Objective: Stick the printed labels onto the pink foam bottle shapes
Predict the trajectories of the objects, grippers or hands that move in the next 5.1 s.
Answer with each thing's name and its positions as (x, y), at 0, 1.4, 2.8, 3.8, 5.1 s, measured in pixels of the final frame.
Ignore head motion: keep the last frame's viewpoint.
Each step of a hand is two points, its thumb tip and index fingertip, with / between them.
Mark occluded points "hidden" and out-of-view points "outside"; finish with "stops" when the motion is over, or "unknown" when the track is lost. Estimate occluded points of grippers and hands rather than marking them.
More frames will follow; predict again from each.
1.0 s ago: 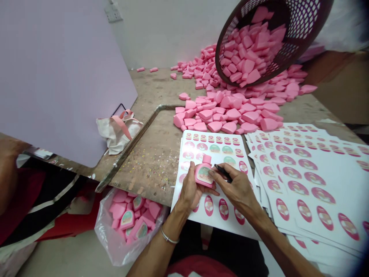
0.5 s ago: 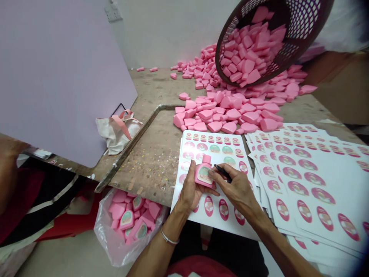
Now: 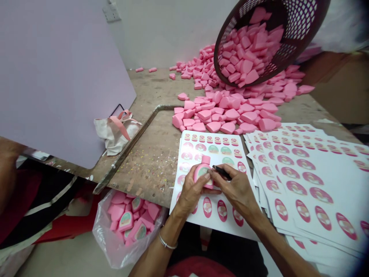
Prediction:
black tweezers: (221, 172) (202, 123) (241, 161) (259, 164) (254, 165)
right hand: (210, 171)/(212, 174) (198, 127)/(202, 118) (242, 160)/(241, 161) (244, 161)/(238, 157) (243, 161)/(241, 156)

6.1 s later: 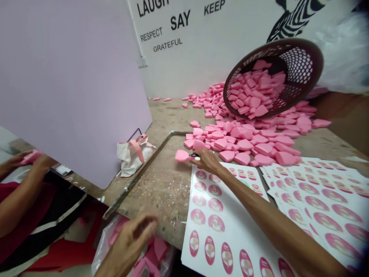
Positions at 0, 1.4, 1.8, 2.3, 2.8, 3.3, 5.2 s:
pink foam bottle: (183, 156) (241, 185) (238, 183) (242, 195) (238, 195) (243, 197) hidden
black tweezers: (195, 155) (259, 182) (286, 186) (276, 204) (273, 204) (270, 202) (227, 155)
green printed label: hidden hidden (256, 179) (240, 195) (237, 196) (239, 195) hidden
left hand: (158, 212)/(160, 208) (250, 180)/(243, 182) (247, 176)/(243, 179) (227, 175)/(249, 189) (225, 176)/(246, 187) (258, 202)/(252, 194) unknown
right hand: (192, 161)/(192, 159) (252, 181)/(256, 183) (267, 182)/(270, 186) (257, 197)/(251, 194) (253, 196)/(249, 194) (251, 196)/(249, 194) (226, 157)/(226, 150)

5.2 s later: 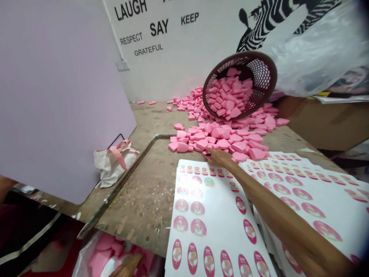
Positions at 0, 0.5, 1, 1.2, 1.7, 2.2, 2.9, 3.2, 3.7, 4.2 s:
pink foam bottle: (207, 153) (219, 146) (217, 166) (211, 178) (190, 256) (184, 206) (202, 183) stops
black tweezers: (208, 155) (214, 154) (227, 169) (225, 183) (224, 187) (223, 191) (220, 179) (219, 182) (222, 182) (221, 178)
right hand: (207, 157)/(207, 151) (208, 158)/(213, 147) (213, 175)/(219, 157) (207, 191)/(211, 166) outside/(181, 268) (217, 186)/(220, 193) (219, 177)/(218, 178) (218, 180)/(218, 183) (219, 179)/(220, 182) (215, 176)/(219, 179)

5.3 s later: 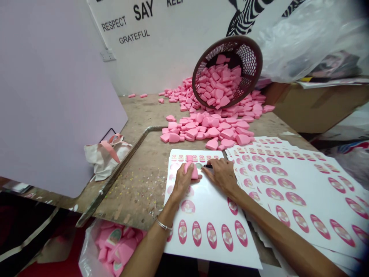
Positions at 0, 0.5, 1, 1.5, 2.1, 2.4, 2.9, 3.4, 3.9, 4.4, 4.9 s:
pink foam bottle: (191, 169) (190, 170) (193, 177) (193, 177) (193, 178) (193, 178) (192, 180) (192, 181) (192, 184) stops
black tweezers: (208, 166) (221, 164) (216, 179) (215, 179) (214, 179) (214, 179) (214, 181) (213, 182) (213, 184) (213, 186) (211, 190)
green printed label: (199, 166) (203, 162) (195, 177) (194, 178) (194, 177) (194, 177) (193, 177) (193, 180) (195, 184) stops
left hand: (195, 163)/(195, 165) (192, 162)/(195, 166) (183, 165)/(200, 176) (183, 167)/(200, 176) (183, 167)/(200, 176) (183, 167)/(201, 177) (201, 180)/(198, 177) (203, 184)/(198, 178) (193, 178)/(198, 179) (182, 172)/(199, 180) (188, 175)/(195, 183)
right hand: (205, 167)/(208, 166) (211, 161)/(214, 165) (206, 178)/(207, 179) (206, 179)/(206, 180) (206, 179)/(206, 179) (205, 179)/(206, 180) (205, 181)/(206, 182) (205, 182)/(205, 184) (204, 183)/(205, 186) (204, 185)/(205, 187) (200, 187)/(206, 189)

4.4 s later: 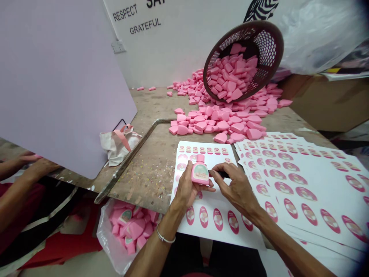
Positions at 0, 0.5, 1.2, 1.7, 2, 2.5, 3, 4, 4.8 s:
green printed label: (201, 172) (202, 173) (205, 174) (205, 176) (206, 174) (208, 172) (205, 175) stops
left hand: (192, 159)/(208, 168) (198, 161)/(203, 171) (193, 161)/(210, 168) (196, 161)/(212, 175) (198, 158)/(210, 171) stops
right hand: (213, 172)/(213, 174) (209, 174)/(214, 176) (213, 170)/(214, 167) (208, 170)/(211, 176) (210, 167)/(211, 173) (212, 169)/(213, 170) (208, 172)/(209, 173) stops

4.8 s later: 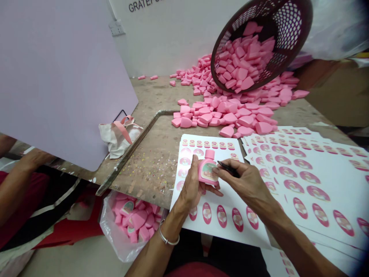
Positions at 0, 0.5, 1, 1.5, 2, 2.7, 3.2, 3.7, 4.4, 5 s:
pink foam bottle: (227, 132) (227, 132) (227, 132) (227, 132) (222, 128) (209, 178) (209, 180) (215, 179) (225, 191) (222, 188)
black tweezers: (228, 168) (226, 168) (251, 159) (243, 139) (224, 125) (250, 187) (330, 190) (290, 191) (250, 191) (275, 195)
printed label sheet: (216, 183) (216, 183) (216, 183) (216, 183) (216, 183) (216, 183) (273, 185) (293, 184) (329, 183) (329, 183)
green printed label: hidden hidden hidden hidden hidden hidden hidden (237, 192) (237, 192) (249, 190)
left hand: (196, 154)/(218, 166) (215, 169)/(216, 167) (223, 178)/(221, 172) unknown
right hand: (213, 168)/(214, 170) (216, 168)/(217, 169) (221, 162)/(239, 145) (230, 141)/(234, 138) (213, 132)/(223, 131) (247, 185)/(253, 190) (314, 185)/(313, 190) unknown

